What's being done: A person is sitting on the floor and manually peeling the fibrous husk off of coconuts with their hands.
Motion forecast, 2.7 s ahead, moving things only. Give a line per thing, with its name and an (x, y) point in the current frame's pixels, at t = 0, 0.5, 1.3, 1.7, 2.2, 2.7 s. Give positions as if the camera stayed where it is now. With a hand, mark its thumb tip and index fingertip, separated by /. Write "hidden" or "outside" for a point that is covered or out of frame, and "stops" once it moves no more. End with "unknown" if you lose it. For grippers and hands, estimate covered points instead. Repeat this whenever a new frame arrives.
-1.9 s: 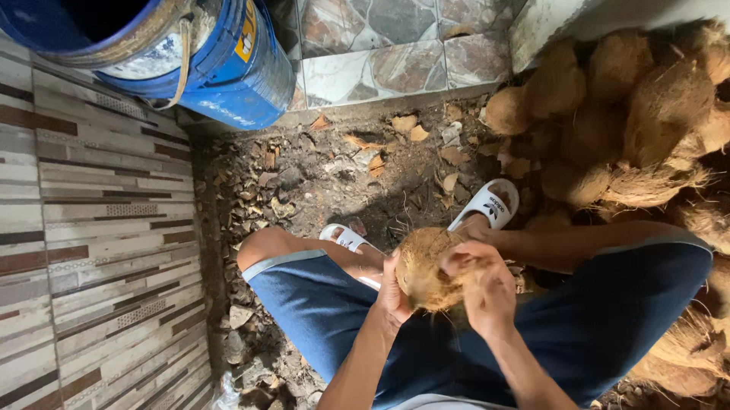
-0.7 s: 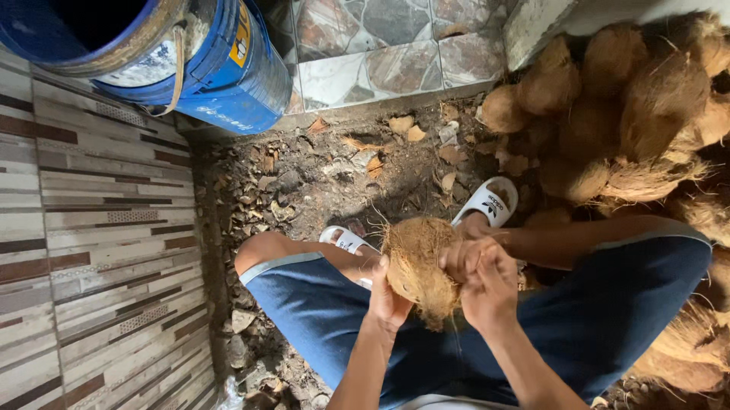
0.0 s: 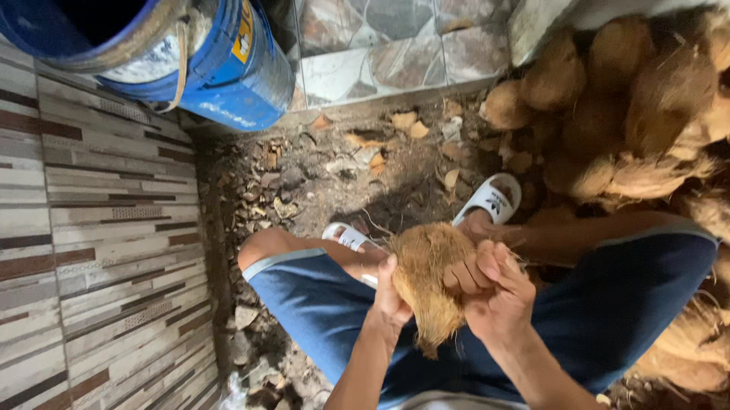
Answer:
brown fibrous coconut: (431, 273) (430, 274) (427, 263) (426, 269) (424, 256) (412, 257)
strip of coconut husk: hidden hidden hidden hidden (502, 250) (474, 245)
left hand: (393, 264)/(429, 256) (390, 258)/(426, 248) (392, 243)/(424, 242) (387, 242)/(426, 241) (385, 243)/(426, 239) (378, 240)/(402, 237)
right hand: (498, 254)/(494, 287) (503, 296)/(465, 306) (509, 257)/(466, 263) (473, 250)/(455, 279) (516, 229)/(485, 247) (470, 244)/(449, 258)

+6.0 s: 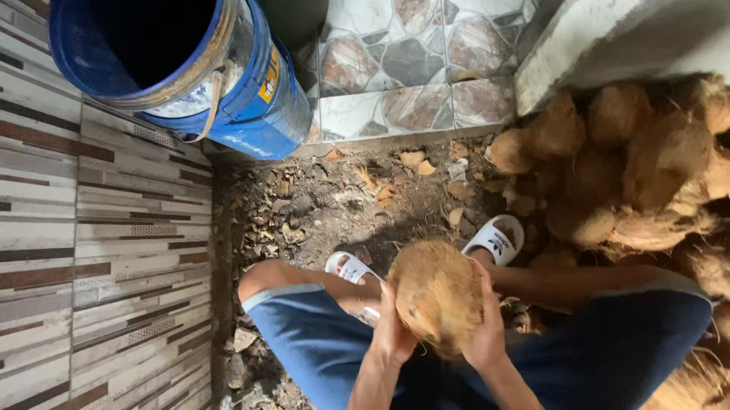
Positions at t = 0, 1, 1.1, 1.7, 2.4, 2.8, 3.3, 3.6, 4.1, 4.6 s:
brown fibrous coconut: (435, 294) (425, 308) (422, 307) (423, 307) (427, 308) (429, 311) (424, 304) (425, 308) (436, 309) (429, 307)
left hand: (383, 289)/(426, 276) (404, 292)/(426, 291) (401, 292)/(423, 290) (403, 291)/(424, 290) (406, 290)/(425, 289) (406, 290)/(426, 291) (403, 290)/(420, 285) (406, 293)/(421, 289) (415, 291)/(431, 291) (411, 293)/(421, 283)
right hand: (475, 292)/(464, 266) (432, 354)/(422, 350) (429, 344)/(423, 343) (426, 355)/(418, 356) (432, 349)/(415, 348) (442, 316)/(434, 338) (437, 344)/(424, 348) (437, 346)/(426, 357) (462, 316)/(451, 327) (449, 350)/(430, 352)

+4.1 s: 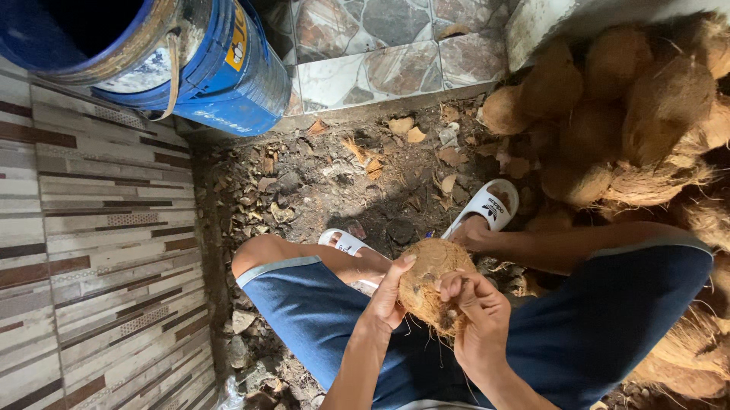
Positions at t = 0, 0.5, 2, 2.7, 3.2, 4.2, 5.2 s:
brown fibrous coconut: (435, 281) (428, 281) (435, 275) (440, 273) (434, 277) (430, 278) (425, 298)
left hand: (412, 264)/(429, 263) (409, 267)/(418, 255) (407, 267)/(429, 259) (416, 266)/(431, 251) (408, 270)/(425, 256) (398, 272)/(424, 262) (382, 285)/(429, 275)
right hand: (463, 288)/(452, 300) (452, 325)/(431, 328) (461, 287)/(449, 307) (487, 275)/(476, 292) (465, 300)/(450, 315) (460, 290)/(445, 304) (633, 195)/(624, 204)

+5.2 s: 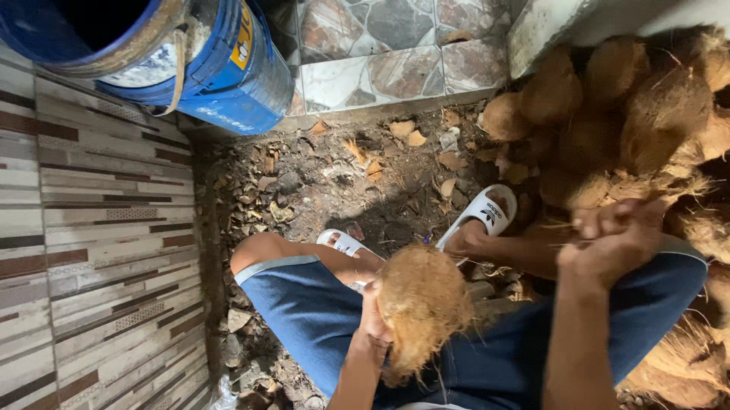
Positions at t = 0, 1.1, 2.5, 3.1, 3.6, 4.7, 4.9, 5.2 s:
brown fibrous coconut: (422, 298) (408, 266) hidden hidden (413, 282) (427, 290) (420, 294) (421, 300)
tuft of coconut husk: (610, 219) (433, 219) (369, 148) (368, 144) stops
left hand: (380, 285)/(426, 276) (375, 255)/(392, 240) (379, 292)/(376, 292) (374, 291)/(378, 295) (392, 270)/(379, 274) (387, 274)/(426, 269) (384, 281)/(419, 272) (396, 283)/(416, 272)
right hand: (628, 200)/(620, 209) (438, 227)/(427, 227) (368, 164)/(371, 147) (362, 176)/(369, 150) (401, 189)/(398, 181) (461, 306)/(459, 258) (462, 320)/(459, 267) (435, 359)/(414, 339)

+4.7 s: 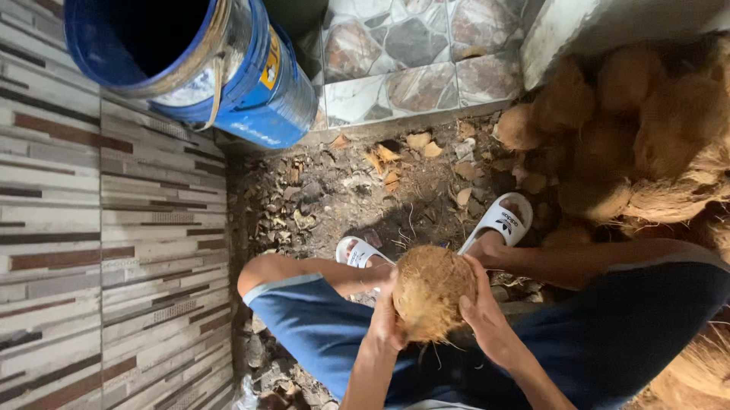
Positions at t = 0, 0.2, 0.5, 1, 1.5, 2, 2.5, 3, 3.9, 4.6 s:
left hand: (394, 274)/(434, 273) (392, 281)/(427, 276) (403, 283)/(425, 276) (404, 282)/(420, 275) (403, 279)/(424, 274) (409, 279)/(424, 275) (405, 277)/(420, 272) (408, 276)/(427, 274) (421, 277)/(434, 276) (407, 272)/(420, 267)
right hand: (462, 305)/(465, 263) (462, 317)/(461, 268) (430, 347)/(413, 329) (420, 333)/(414, 335) (416, 335)/(409, 334) (422, 327)/(417, 334) (425, 340)/(411, 336) (429, 310)/(424, 318) (450, 308)/(442, 320) (433, 312)/(420, 323)

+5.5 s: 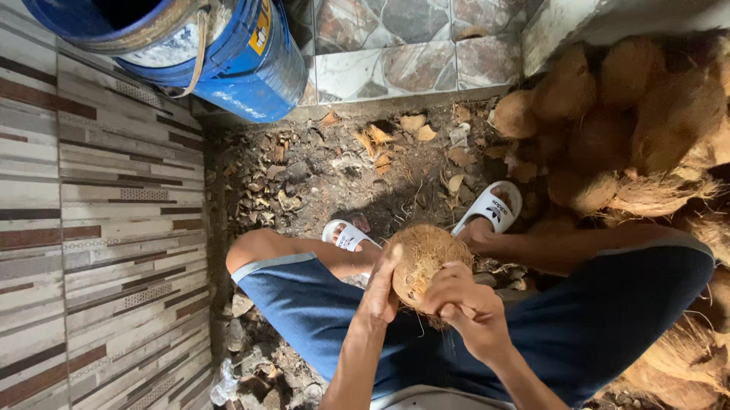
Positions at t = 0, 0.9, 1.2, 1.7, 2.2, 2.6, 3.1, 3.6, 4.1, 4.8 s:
brown fibrous coconut: (429, 269) (437, 271) (427, 270) (434, 272) (429, 272) (438, 273) (443, 276) (442, 277) (435, 279) (431, 281)
left hand: (401, 255)/(411, 239) (412, 264)/(421, 249) (405, 265)/(407, 241) (411, 267)/(416, 246) (411, 268)/(410, 240) (417, 269)/(402, 253) (418, 273)/(421, 248) (407, 279)/(444, 259) (408, 277)/(424, 254) (401, 279)/(426, 259)
right hand: (444, 315)/(429, 317) (468, 275)/(460, 297) (455, 323)/(431, 302) (460, 292)/(448, 313) (465, 313)/(447, 317) (476, 287)/(463, 310) (497, 294)/(483, 315) (492, 296)/(483, 314) (456, 309)/(443, 312) (466, 299)/(446, 278)

